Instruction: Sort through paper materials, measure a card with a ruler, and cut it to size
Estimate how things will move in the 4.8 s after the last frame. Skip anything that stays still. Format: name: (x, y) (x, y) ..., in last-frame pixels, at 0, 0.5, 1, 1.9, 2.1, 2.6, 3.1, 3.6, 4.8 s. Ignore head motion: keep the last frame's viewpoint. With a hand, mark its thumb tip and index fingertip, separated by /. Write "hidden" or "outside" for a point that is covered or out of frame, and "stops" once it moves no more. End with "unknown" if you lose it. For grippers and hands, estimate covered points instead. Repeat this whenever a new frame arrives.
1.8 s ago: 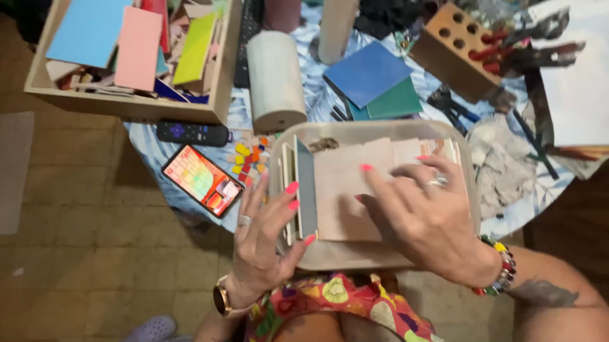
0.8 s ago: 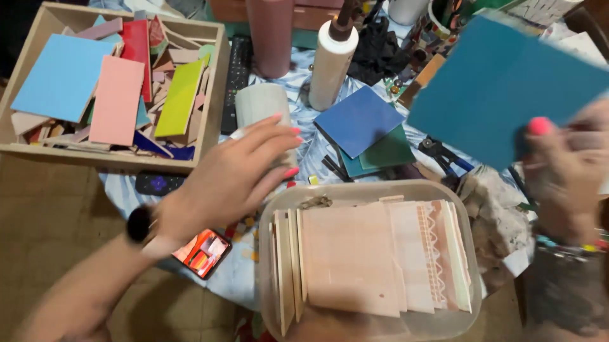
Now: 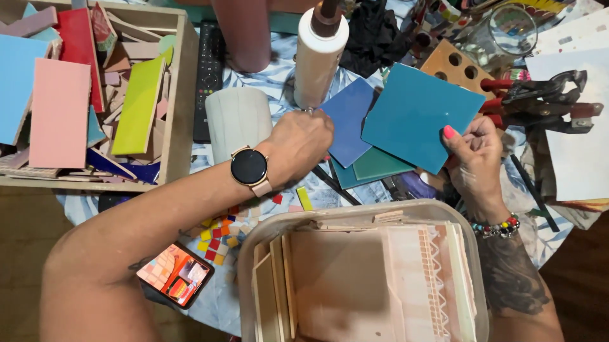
teal square tile: (422, 116) (422, 117) (421, 117) (489, 198) (408, 293) (335, 315) hidden hidden hidden
tan square tile: hidden hidden hidden hidden hidden hidden (367, 341) (348, 340) outside
left hand: (324, 154)/(317, 126) (319, 128)/(317, 148) (315, 142)/(312, 159) (247, 307)/(190, 278) outside/(230, 337) outside outside outside outside
right hand: (447, 130)/(464, 134) (447, 132)/(464, 136) (445, 134)/(463, 137) (547, 208)/(561, 209) (442, 259)/(421, 241) (325, 278)/(321, 258) outside outside (345, 340)/(320, 306)

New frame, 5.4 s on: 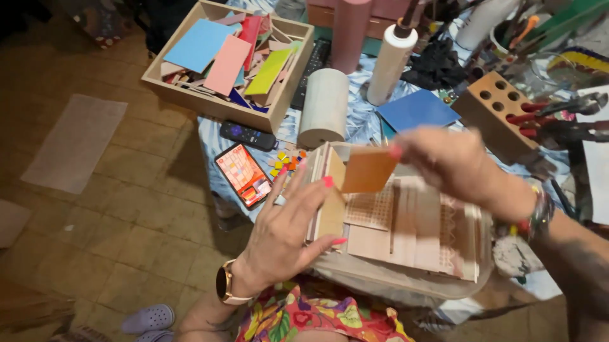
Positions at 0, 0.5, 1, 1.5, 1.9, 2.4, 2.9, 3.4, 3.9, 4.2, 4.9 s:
orange rectangular tile: (369, 169) (375, 160) (367, 196) (348, 188) (349, 189) (354, 176) (354, 176) hidden hidden hidden hidden
tan square tile: (332, 201) (335, 193) stops
small pink patterned tile: (369, 209) (369, 209) (369, 209) (369, 209) (369, 199) (356, 205) (353, 198) stops
pale yellow-green tile: hidden hidden hidden hidden hidden (374, 223) (374, 226) (363, 208) (363, 208) (363, 208) hidden
dark green rectangular tile: hidden hidden hidden hidden hidden hidden hidden (380, 227) (378, 224) (376, 212) (363, 201)
left hand: (346, 241)/(330, 187) (345, 233)/(331, 186) (366, 256)/(377, 236) (348, 249)/(343, 232) (338, 244)/(345, 235) (331, 251)/(340, 237) (344, 258)/(360, 238) (335, 264)/(349, 247) (336, 271)/(348, 253) (346, 265)/(371, 250) (336, 266)/(346, 250)
right hand: (401, 153)/(388, 155) (412, 120)/(397, 129) (386, 166)/(371, 162) (378, 238)/(379, 174) (359, 213)/(356, 168) (389, 212)/(379, 173) (383, 274)/(373, 179) (396, 224)/(373, 163) (385, 264)/(384, 182) (370, 255)/(365, 167) (391, 280)/(380, 189)

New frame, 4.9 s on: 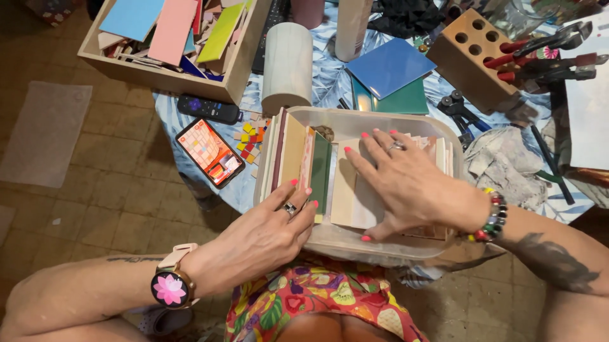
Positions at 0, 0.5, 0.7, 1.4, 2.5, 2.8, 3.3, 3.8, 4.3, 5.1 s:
purple rectangular tile: hidden hidden hidden (326, 180) (326, 180) (326, 180) (329, 183) (342, 120) (367, 60) (384, 67)
light blue rectangular tile: (350, 190) (328, 187) (327, 179) stops
left hand: (300, 234)/(312, 217) (305, 236)/(324, 215) (308, 240)/(324, 219) (302, 241)/(318, 217) (307, 246)/(296, 243) (305, 247)/(298, 243) (276, 227)/(295, 220) (307, 201)/(278, 156) (288, 205)/(279, 170) (277, 215)/(274, 190)
right hand: (364, 241)/(347, 149) (330, 219)/(324, 147) (341, 211)/(331, 144) (374, 243)/(349, 148) (381, 240)/(371, 143) (396, 177)/(341, 156) (325, 198)/(326, 198) (365, 97)/(353, 91) (397, 43)/(394, 48) (406, 64)/(421, 67)

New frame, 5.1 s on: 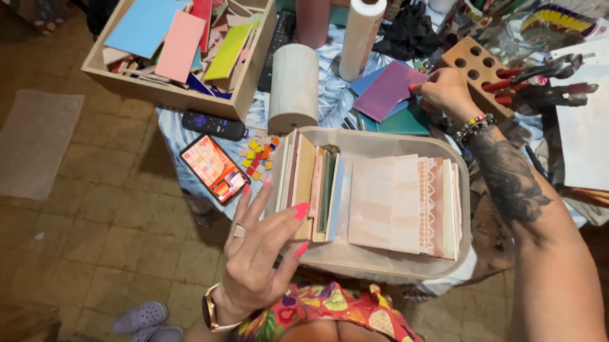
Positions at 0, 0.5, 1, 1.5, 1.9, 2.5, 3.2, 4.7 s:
beige rectangular tile: (369, 202) (369, 202) (355, 211) (340, 203) (339, 201) (339, 201) hidden hidden
mauve purple tile: hidden hidden hidden (394, 229) (394, 229) (354, 211) (327, 194) (327, 194)
left hand: (301, 243)/(298, 218) (333, 269)/(342, 253) (350, 287)/(351, 276) (358, 303)/(356, 288) (356, 302)/(355, 290) (360, 308)/(368, 303) (359, 303)/(364, 296) (360, 298)/(362, 293)
right hand: (409, 88)/(423, 91) (395, 257)/(374, 159) (357, 255)/(340, 154) (362, 238)/(346, 145) (399, 265)/(388, 160) (350, 252)/(334, 160) (401, 264)/(383, 163) (394, 262)/(373, 166)

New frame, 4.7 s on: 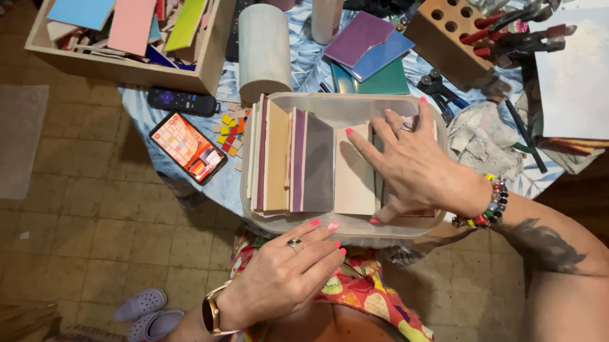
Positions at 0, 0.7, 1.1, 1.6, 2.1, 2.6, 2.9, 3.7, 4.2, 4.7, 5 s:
dark red-brown rectangular tile: (354, 173) (354, 173) (354, 173) (354, 173) hidden hidden hidden (240, 118) (218, 135) (241, 121) (243, 130)
pale green rectangular tile: hidden (356, 177) (356, 177) (344, 172) (329, 169) (328, 176) stops
left hand: (336, 262)/(339, 258) (341, 266)/(343, 257) (343, 266)/(345, 257) (343, 264)/(345, 256) (343, 266)/(346, 258) (332, 267)/(333, 263) (324, 264)/(327, 262) (137, 225)/(214, 190) (188, 190)/(185, 189) (209, 180)/(203, 144) (200, 125)/(192, 137)
right hand: (375, 227)/(349, 131) (348, 207)/(343, 139) (372, 223)/(353, 130) (344, 218)/(329, 123) (346, 202)/(333, 117) (324, 223)/(298, 120) (319, 220)/(295, 119) (195, 218)/(177, 102) (243, 212)/(189, 141) (279, 86)/(263, 112) (290, 129)/(275, 142)

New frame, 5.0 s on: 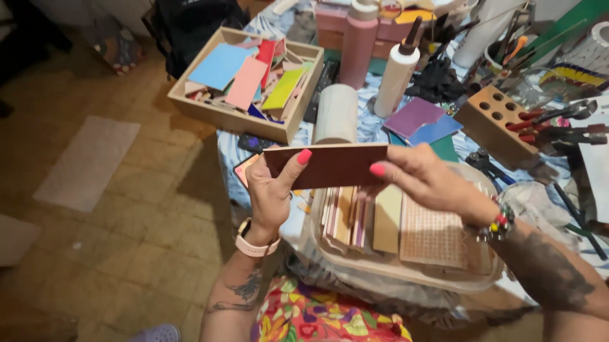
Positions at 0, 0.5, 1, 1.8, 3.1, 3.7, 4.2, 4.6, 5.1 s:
dark red-brown rectangular tile: (328, 166) (396, 103) (418, 127) (419, 132) stops
brown lattice-backed tile: hidden hidden hidden hidden (421, 213) (427, 217) (423, 218) (435, 214) (416, 209)
left hand: (308, 155)/(298, 163) (267, 139)/(297, 114) (268, 173)/(282, 143) (370, 274)/(376, 242) (397, 292)/(404, 254) (405, 309)/(395, 288) (406, 300)/(412, 280) (352, 265)/(360, 257) (283, 188)/(287, 177)
right hand: (377, 164)/(361, 174) (435, 106)/(435, 122) (446, 124)/(441, 132) (450, 260)/(444, 182) (413, 252)/(409, 162) (438, 195)/(423, 164) (431, 192)/(418, 172) (443, 188)/(440, 174) (399, 200)/(399, 157)

